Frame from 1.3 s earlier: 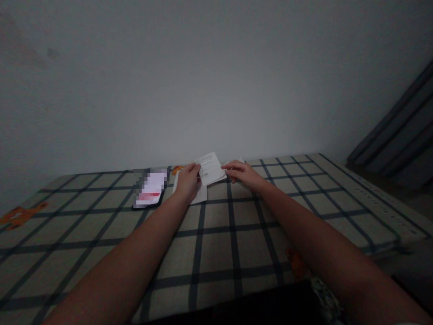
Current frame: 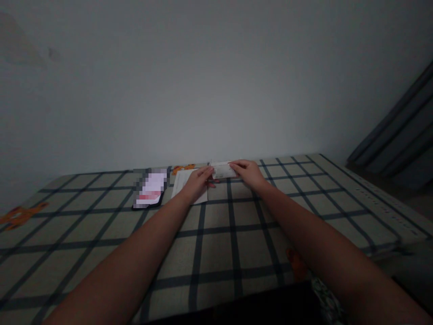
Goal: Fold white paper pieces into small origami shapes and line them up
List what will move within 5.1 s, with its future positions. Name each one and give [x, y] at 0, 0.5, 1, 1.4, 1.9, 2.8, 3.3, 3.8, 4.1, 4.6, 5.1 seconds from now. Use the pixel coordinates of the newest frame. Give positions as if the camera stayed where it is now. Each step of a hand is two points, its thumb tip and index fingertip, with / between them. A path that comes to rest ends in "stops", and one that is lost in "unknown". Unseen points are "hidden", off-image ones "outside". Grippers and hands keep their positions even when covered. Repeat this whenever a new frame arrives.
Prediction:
folded white printed paper: [223, 171] [225, 166] [223, 171] [220, 171] [220, 174] [222, 174] [223, 174] [225, 179] [226, 179] [221, 174] [224, 172]
left hand: [215, 170]/[219, 168] [217, 172]/[218, 174] [217, 171]/[217, 167] [214, 171]/[213, 177] [218, 174]/[219, 173] [218, 174]/[218, 176] [216, 171]/[219, 174] [220, 178]/[223, 178] [221, 179]/[224, 179] [214, 172]/[217, 170] [220, 176]/[221, 180]
right hand: [231, 165]/[228, 165] [235, 161]/[232, 160] [232, 165]/[228, 164] [230, 165]/[228, 159] [229, 168]/[227, 170] [230, 167]/[228, 170] [231, 165]/[229, 167] [229, 170]/[227, 173] [230, 169]/[228, 174] [226, 172]/[226, 177] [231, 164]/[231, 170]

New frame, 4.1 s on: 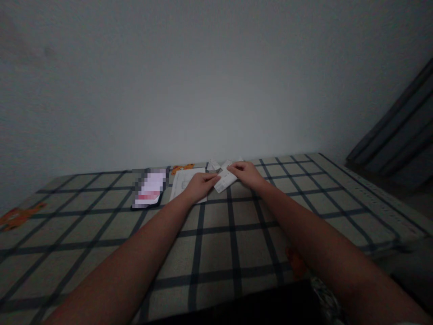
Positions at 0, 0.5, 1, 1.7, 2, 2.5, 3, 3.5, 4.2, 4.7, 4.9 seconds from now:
folded white printed paper: [225, 179] [220, 173] [223, 171] [223, 169] [220, 166] stops
left hand: [220, 179]/[223, 178] [214, 171]/[216, 169] [219, 176]/[221, 179] [217, 174]/[219, 176] [216, 173]/[218, 173] [219, 175]/[220, 176] [219, 175]/[218, 178] [220, 177]/[221, 175] stops

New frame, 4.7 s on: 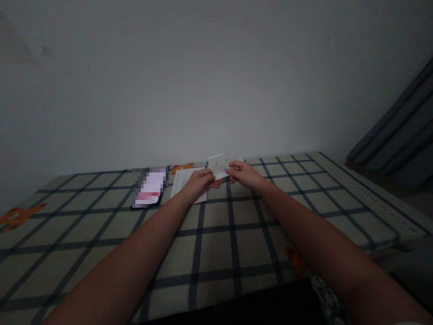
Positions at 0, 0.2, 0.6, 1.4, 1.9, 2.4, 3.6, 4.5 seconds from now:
folded white printed paper: [219, 166] [219, 165] [220, 166] [218, 170] [218, 171] [221, 175] [223, 173] [223, 171]
left hand: [218, 177]/[223, 173] [220, 178]/[223, 173] [221, 180]/[223, 175] [220, 177]/[222, 177] [221, 177]/[223, 180] [221, 180]/[222, 185] [214, 170]/[216, 171] [221, 178]/[222, 178]
right hand: [227, 173]/[225, 171] [227, 170]/[226, 172] [227, 170]/[228, 174] [225, 176]/[226, 175] [224, 179]/[223, 175] [224, 175]/[228, 178] [229, 167]/[235, 170] [228, 165]/[233, 168]

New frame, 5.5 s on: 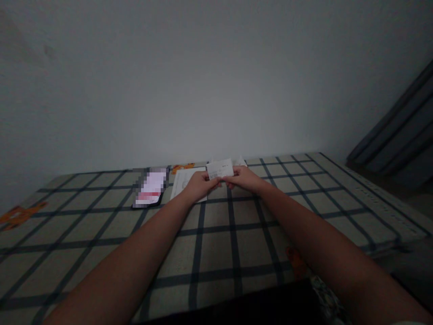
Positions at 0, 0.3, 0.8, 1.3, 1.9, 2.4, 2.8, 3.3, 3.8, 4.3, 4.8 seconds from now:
left hand: [221, 180]/[220, 183] [221, 179]/[221, 180] [217, 176]/[217, 178] [218, 176]/[217, 179] [217, 175]/[217, 180] [216, 171]/[217, 175] [214, 171]/[216, 172] [212, 167]/[214, 170] [221, 176]/[222, 177] [222, 177]/[223, 176] [220, 174]/[220, 171]
right hand: [224, 180]/[223, 181] [224, 180]/[223, 181] [229, 174]/[229, 178] [227, 170]/[227, 177] [228, 170]/[230, 173] [228, 173]/[230, 176] [229, 170]/[228, 173] [228, 171]/[228, 175] [227, 172]/[223, 155] [226, 174]/[219, 164] [226, 171]/[221, 167]

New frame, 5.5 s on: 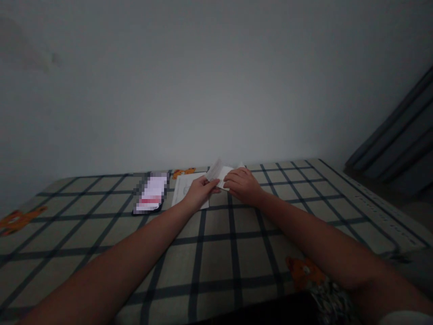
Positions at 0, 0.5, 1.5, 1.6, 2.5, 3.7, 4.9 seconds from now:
left hand: [219, 181]/[219, 180] [217, 181]/[219, 176] [220, 185]/[222, 180] [220, 185]/[222, 179] [220, 183]/[222, 176] [221, 184]/[226, 182] [225, 188]/[225, 183]
right hand: [229, 190]/[224, 188] [228, 192]/[222, 189] [228, 190]/[226, 189] [228, 190]/[226, 189] [229, 190]/[225, 189] [228, 184]/[228, 184] [230, 181]/[230, 179]

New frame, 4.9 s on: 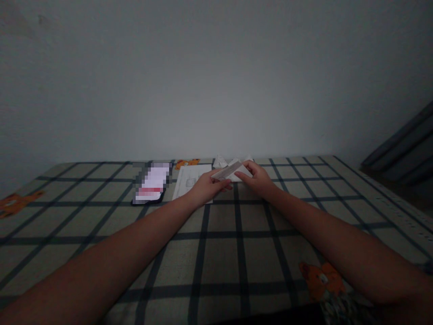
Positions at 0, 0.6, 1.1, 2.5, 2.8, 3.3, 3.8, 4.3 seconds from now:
left hand: [232, 181]/[232, 176] [231, 178]/[232, 180] [228, 173]/[232, 178] [226, 172]/[230, 176] [227, 174]/[229, 178] stops

